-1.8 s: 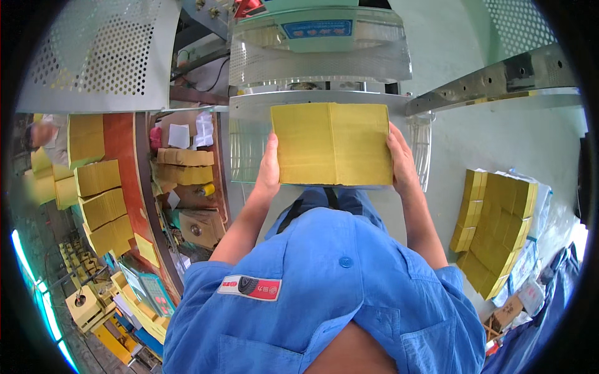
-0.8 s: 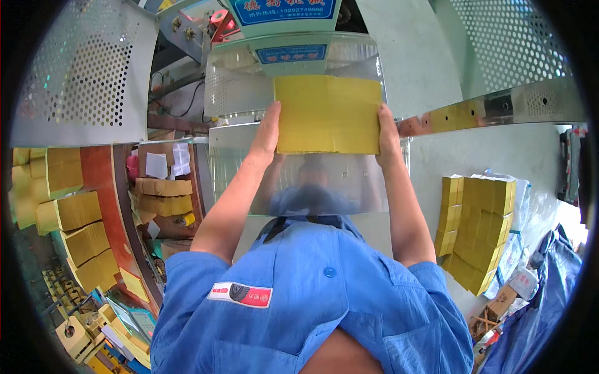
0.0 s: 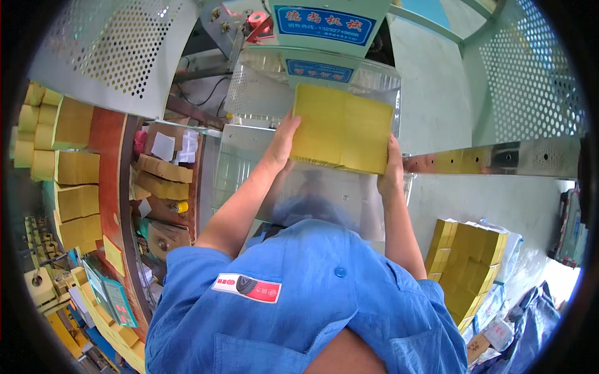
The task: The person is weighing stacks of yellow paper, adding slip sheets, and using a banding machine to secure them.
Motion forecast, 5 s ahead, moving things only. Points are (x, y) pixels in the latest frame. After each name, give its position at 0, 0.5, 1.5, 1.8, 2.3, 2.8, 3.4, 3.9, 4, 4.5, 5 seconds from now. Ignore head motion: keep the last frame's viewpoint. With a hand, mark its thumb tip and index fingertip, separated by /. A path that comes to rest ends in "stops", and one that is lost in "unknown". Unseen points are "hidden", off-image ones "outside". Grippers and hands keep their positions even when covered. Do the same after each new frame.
yellow paper bundle: (342, 129) (351, 133) (353, 143) (309, 187) (317, 192) (344, 217) (337, 223) (338, 200) (344, 195) (322, 205) (323, 199)
left hand: (301, 117)/(306, 102) (308, 118)/(320, 118) (308, 133)/(312, 127) (260, 179)/(257, 184) (268, 153)/(280, 154) (284, 185)/(293, 155) (282, 191)/(299, 178) (294, 218)/(306, 187) (302, 218)/(309, 193) (288, 189)/(283, 164) (339, 230)/(358, 201)
right hand: (392, 139)/(382, 126) (399, 138)/(387, 128) (389, 152)/(376, 141) (359, 197)/(354, 188) (370, 186)/(364, 176) (402, 217)/(405, 200) (320, 201)/(353, 167) (396, 220)/(400, 206) (393, 214)/(392, 197) (376, 203)/(373, 195) (370, 199)/(365, 186)

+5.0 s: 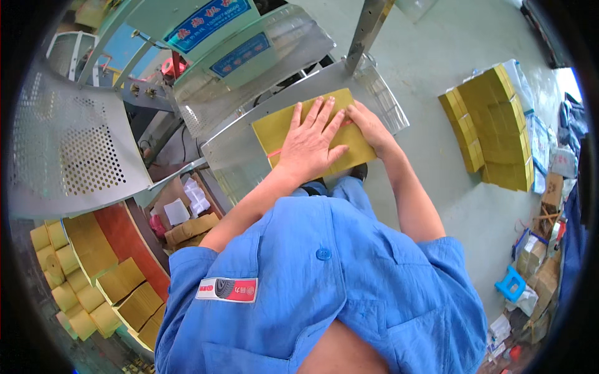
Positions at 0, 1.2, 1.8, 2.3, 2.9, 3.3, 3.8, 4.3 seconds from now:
yellow paper bundle: (314, 136) (431, 194) (499, 227) (504, 209) (484, 181) (477, 180) (522, 180) (522, 180)
left hand: (346, 149)/(340, 113) (367, 152)/(365, 145) (505, 204)/(500, 191) (501, 195)/(497, 187) (482, 175)/(474, 170) (473, 176)/(468, 167) (509, 184)/(504, 183) (513, 190)/(510, 184)
right hand: (350, 106)/(341, 103) (433, 182)/(425, 169) (489, 240)/(487, 232) (495, 225)/(492, 219) (481, 192)/(479, 190) (477, 188)/(477, 188) (512, 188)/(511, 182) (527, 176)/(522, 174)

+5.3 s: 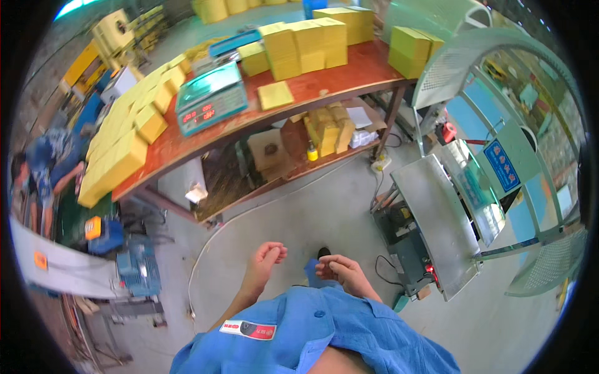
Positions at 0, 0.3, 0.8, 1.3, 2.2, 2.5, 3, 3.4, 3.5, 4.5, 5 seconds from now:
left hand: (275, 248)/(282, 247) (265, 186)/(271, 185) (224, 99)/(223, 96) (240, 92)/(230, 83) (226, 76)/(225, 80) (225, 77)/(225, 80) (223, 83)/(222, 79) (227, 77)/(226, 80) (227, 76)/(226, 79) (225, 84)/(226, 83) (230, 80)/(228, 82)
right hand: (332, 264)/(322, 261) (328, 179)/(320, 181) (284, 110)/(277, 113) (263, 90)/(257, 94) (232, 79)/(226, 77) (233, 79)/(227, 78) (235, 77)/(231, 77) (233, 79)/(229, 79) (233, 79)/(229, 78) (230, 76)/(232, 81) (233, 78)/(234, 81)

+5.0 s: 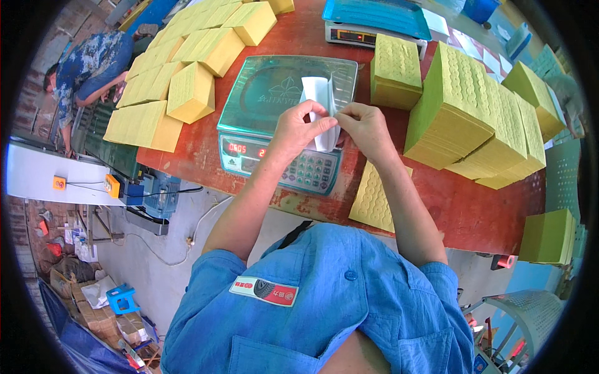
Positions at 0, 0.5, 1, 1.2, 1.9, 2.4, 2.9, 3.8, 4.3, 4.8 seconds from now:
tall yellow paper stack: (528, 147) (528, 147) (528, 147) (528, 147) (528, 147) (528, 147) (528, 147) (528, 147) (528, 147) (514, 162)
white slip sheet: (315, 110) (310, 107) (290, 98) (250, 89) (444, 222) (530, 118) (519, 117) (518, 118) stops
white slip sheet: (328, 112) (322, 109) (317, 111) (338, 107) (455, 229) (492, 233) (491, 223) (489, 222) (506, 216) (501, 127)
left hand: (332, 120)/(327, 118) (321, 120)/(318, 123) (278, 115)/(272, 77) (228, 123)/(211, 88) (453, 194)/(452, 195) (527, 104)/(529, 92) (515, 104)/(515, 98) (509, 105)/(509, 107) (515, 95)/(512, 84) (521, 124)/(513, 98)
right hand: (339, 117)/(338, 122) (353, 114)/(358, 107) (330, 108)/(339, 112) (363, 115)/(379, 125) (462, 242)/(463, 241) (497, 243)/(497, 235) (496, 232)/(496, 225) (495, 229)/(493, 225) (505, 221)/(502, 212) (505, 133)/(498, 125)

